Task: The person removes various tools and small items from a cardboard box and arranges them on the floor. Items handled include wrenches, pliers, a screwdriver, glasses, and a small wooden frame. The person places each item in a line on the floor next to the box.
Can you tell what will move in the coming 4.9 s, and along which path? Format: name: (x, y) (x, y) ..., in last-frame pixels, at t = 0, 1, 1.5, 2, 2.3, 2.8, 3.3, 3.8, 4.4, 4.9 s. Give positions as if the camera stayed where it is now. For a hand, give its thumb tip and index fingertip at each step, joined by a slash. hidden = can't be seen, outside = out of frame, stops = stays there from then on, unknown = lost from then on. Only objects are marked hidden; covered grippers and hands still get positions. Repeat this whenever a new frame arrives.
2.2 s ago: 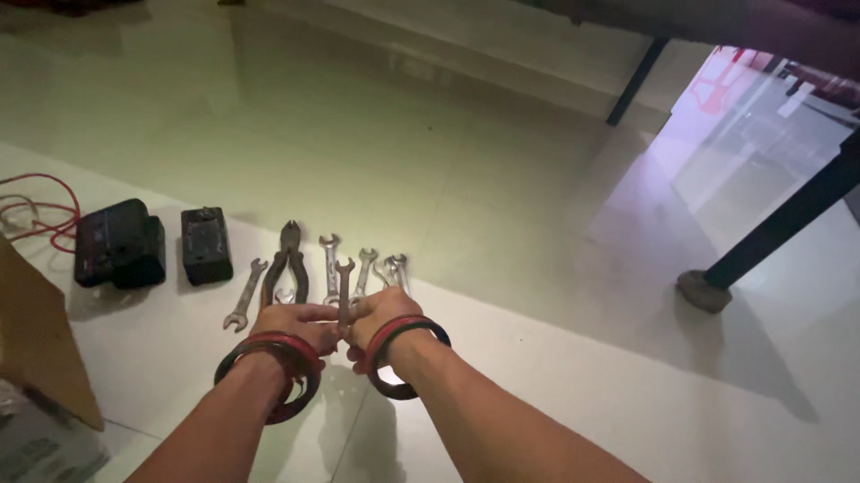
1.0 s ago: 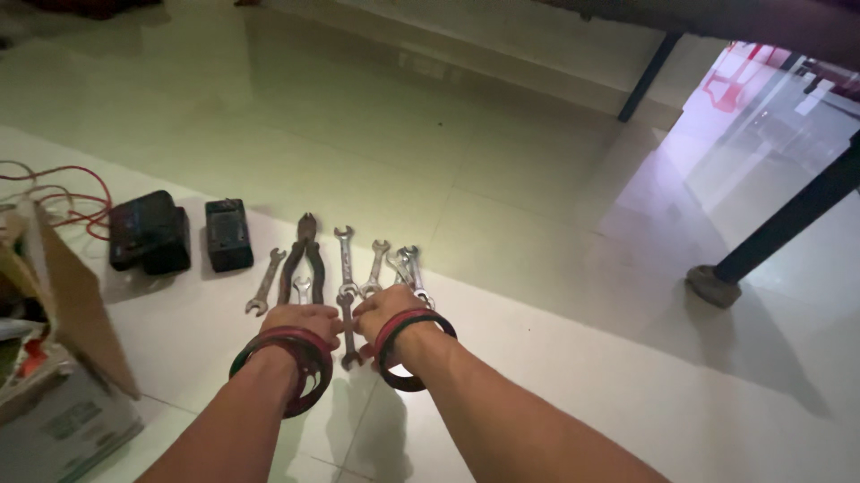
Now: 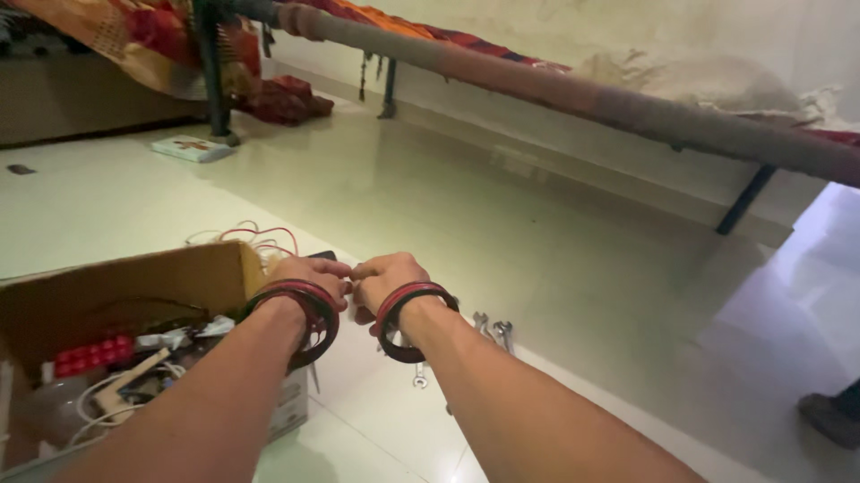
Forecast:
orange plastic tool with white tip: (262, 364) (262, 364) (262, 364) (262, 364) (262, 364) (262, 364) (262, 364) (238, 337) (206, 301) (164, 229)
left hand: (344, 293)/(351, 273) (178, 308)/(208, 302) (140, 316)/(165, 297) (144, 286)/(153, 295) (173, 323)/(172, 325) (207, 349)/(207, 348) (229, 357)/(225, 357) (260, 361)/(248, 356) (184, 282)/(191, 294) (110, 212)/(135, 219)
right hand: (364, 291)/(350, 280) (194, 295)/(218, 295) (145, 285)/(164, 294) (179, 285)/(165, 288) (194, 320)/(200, 314) (215, 316)/(233, 304) (234, 328)/(254, 323) (224, 320)/(240, 310) (210, 292)/(206, 284) (202, 255)/(211, 250)

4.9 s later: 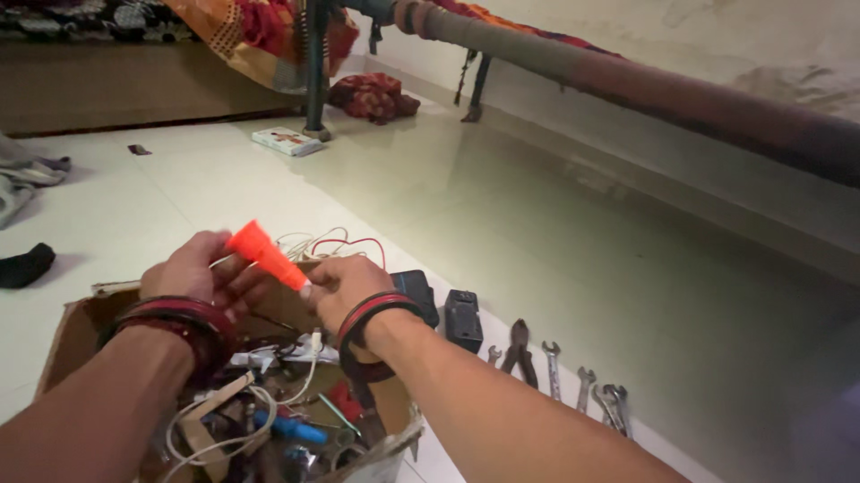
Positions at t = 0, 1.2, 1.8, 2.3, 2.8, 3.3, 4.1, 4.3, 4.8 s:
orange plastic tool with white tip: (270, 258) (506, 358) (521, 405) (517, 427) (509, 438) (503, 427) (482, 430) stops
left hand: (218, 232)/(239, 240) (501, 314)/(504, 314) (528, 362)/(519, 361) (515, 388)/(519, 379) (505, 392)/(512, 383) (503, 377)/(504, 367) (383, 310)/(393, 301) (337, 307)/(346, 300) (209, 364)/(234, 349)
right hand: (305, 293)/(313, 283) (503, 296)/(508, 323) (525, 360)/(527, 379) (525, 378)/(526, 400) (519, 369)/(520, 399) (510, 374)/(522, 380) (410, 323)/(400, 328) (358, 311)/(345, 319) (251, 354)/(248, 359)

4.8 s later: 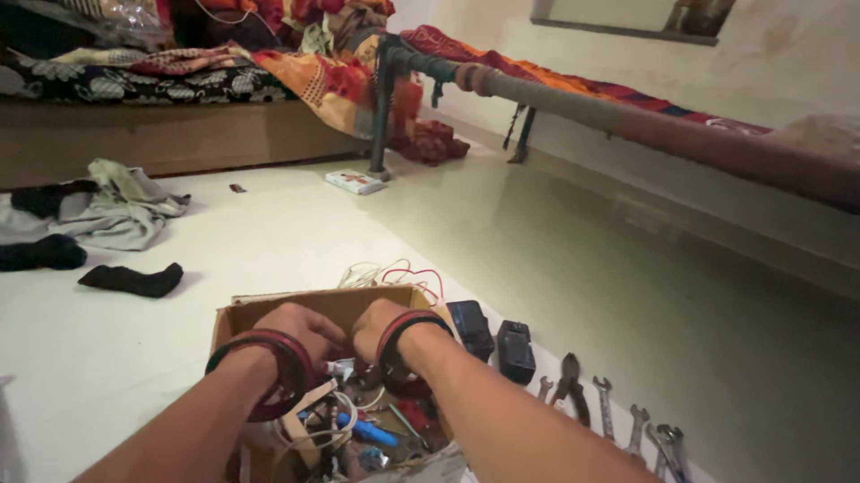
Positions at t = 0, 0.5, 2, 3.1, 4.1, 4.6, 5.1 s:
white cable tangled with small wooden frame: (317, 417) hidden (350, 302) (366, 309) (332, 215) (379, 201) (356, 207)
left hand: (327, 351)/(342, 342) (335, 415)/(335, 400) (339, 298)/(331, 294) (331, 294)/(282, 295) (350, 221)/(330, 211) (364, 182)/(368, 205) (312, 174)/(334, 198)
right hand: (359, 345)/(354, 350) (344, 398)/(353, 392) (385, 279)/(389, 277) (380, 272)/(377, 283) (331, 177)/(333, 194) (391, 191)/(421, 210) (420, 175)/(360, 220)

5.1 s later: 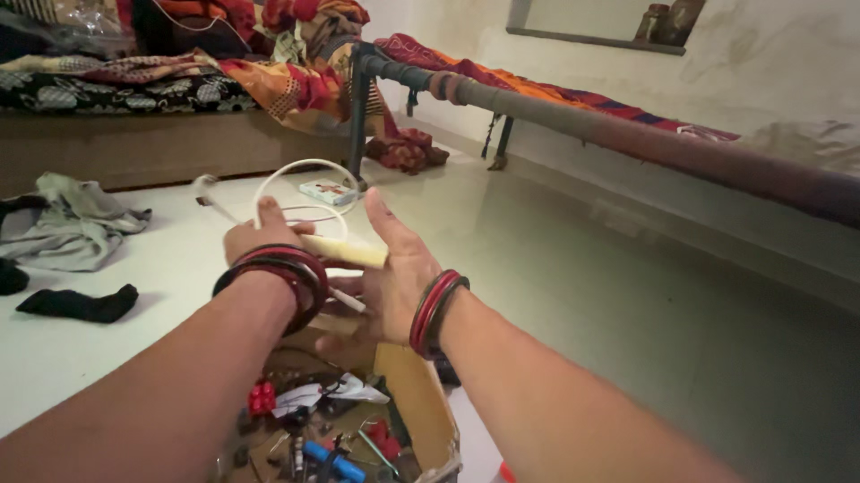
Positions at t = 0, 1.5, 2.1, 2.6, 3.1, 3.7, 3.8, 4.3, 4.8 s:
white cable tangled with small wooden frame: (316, 228) (400, 231) (400, 293) stops
left hand: (264, 193)/(292, 218) (392, 239)/(388, 253) (398, 224)/(394, 236) (388, 223)/(393, 233) (365, 260)/(368, 267) (330, 340)/(333, 351) (333, 351)/(332, 365) (305, 393)/(312, 382) (313, 433)/(313, 428)
right hand: (380, 193)/(318, 242) (420, 260)/(419, 261) (419, 256)/(441, 233) (409, 243)/(406, 228) (380, 284)/(363, 274) (336, 350)/(322, 353) (334, 354)/(327, 369) (335, 408)/(336, 389) (335, 412)/(348, 403)

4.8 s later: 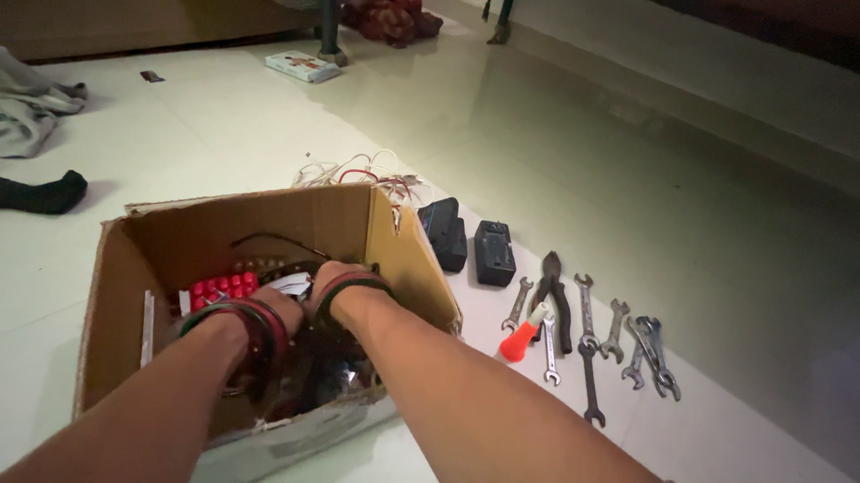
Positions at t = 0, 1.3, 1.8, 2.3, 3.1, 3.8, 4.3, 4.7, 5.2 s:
black forked metal tool: hidden (278, 178) (402, 136) (525, 164) (602, 296) (569, 364) (542, 363) stops
left hand: (297, 325)/(297, 321) (297, 190)/(284, 196) (389, 176)/(388, 172) (499, 200)/(503, 190) (605, 339)/(594, 335) (587, 351)/(573, 362) (582, 274)/(587, 257) (527, 224)/(534, 220) (377, 197)/(390, 187)
right hand: (315, 304)/(330, 295) (314, 230)/(323, 213) (398, 185)/(403, 178) (517, 211)/(518, 201) (607, 318)/(609, 314) (590, 352)/(603, 357) (613, 270)/(604, 259) (583, 233)/(561, 214) (447, 190)/(413, 176)

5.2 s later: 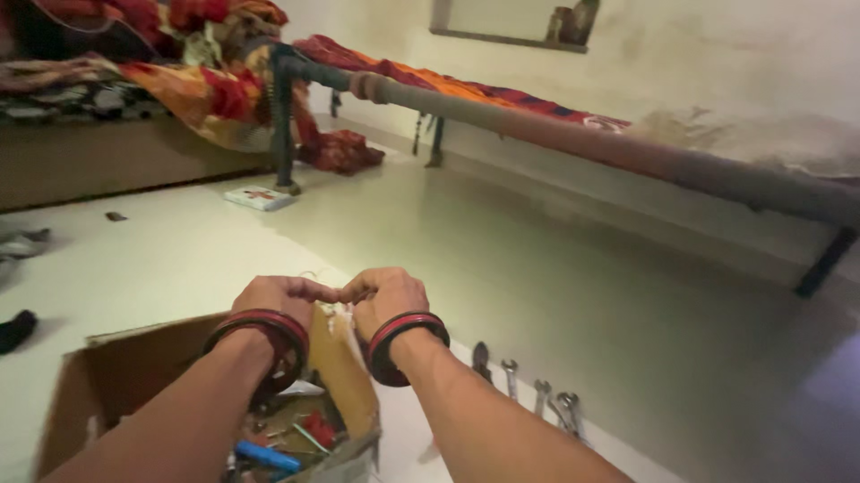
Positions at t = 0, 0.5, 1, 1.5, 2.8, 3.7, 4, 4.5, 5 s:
blue plastic hose connector: (267, 456) (267, 456) (267, 456) (267, 456) (262, 446) (265, 371) (259, 345) (271, 297) (336, 259)
left hand: (319, 313)/(330, 304) (223, 322)/(229, 320) (231, 373)/(246, 366) (259, 423)/(263, 417) (237, 404)/(258, 403) (186, 359)/(237, 373) (250, 372)/(255, 356) (261, 323)/(262, 313) (334, 288)/(333, 280)
right hand: (370, 304)/(345, 295) (240, 330)/(230, 319) (254, 396)/(257, 379) (274, 435)/(283, 414) (279, 456)/(295, 437) (266, 399)/(278, 387) (262, 370)/(263, 360) (266, 325)/(270, 315) (348, 291)/(344, 278)

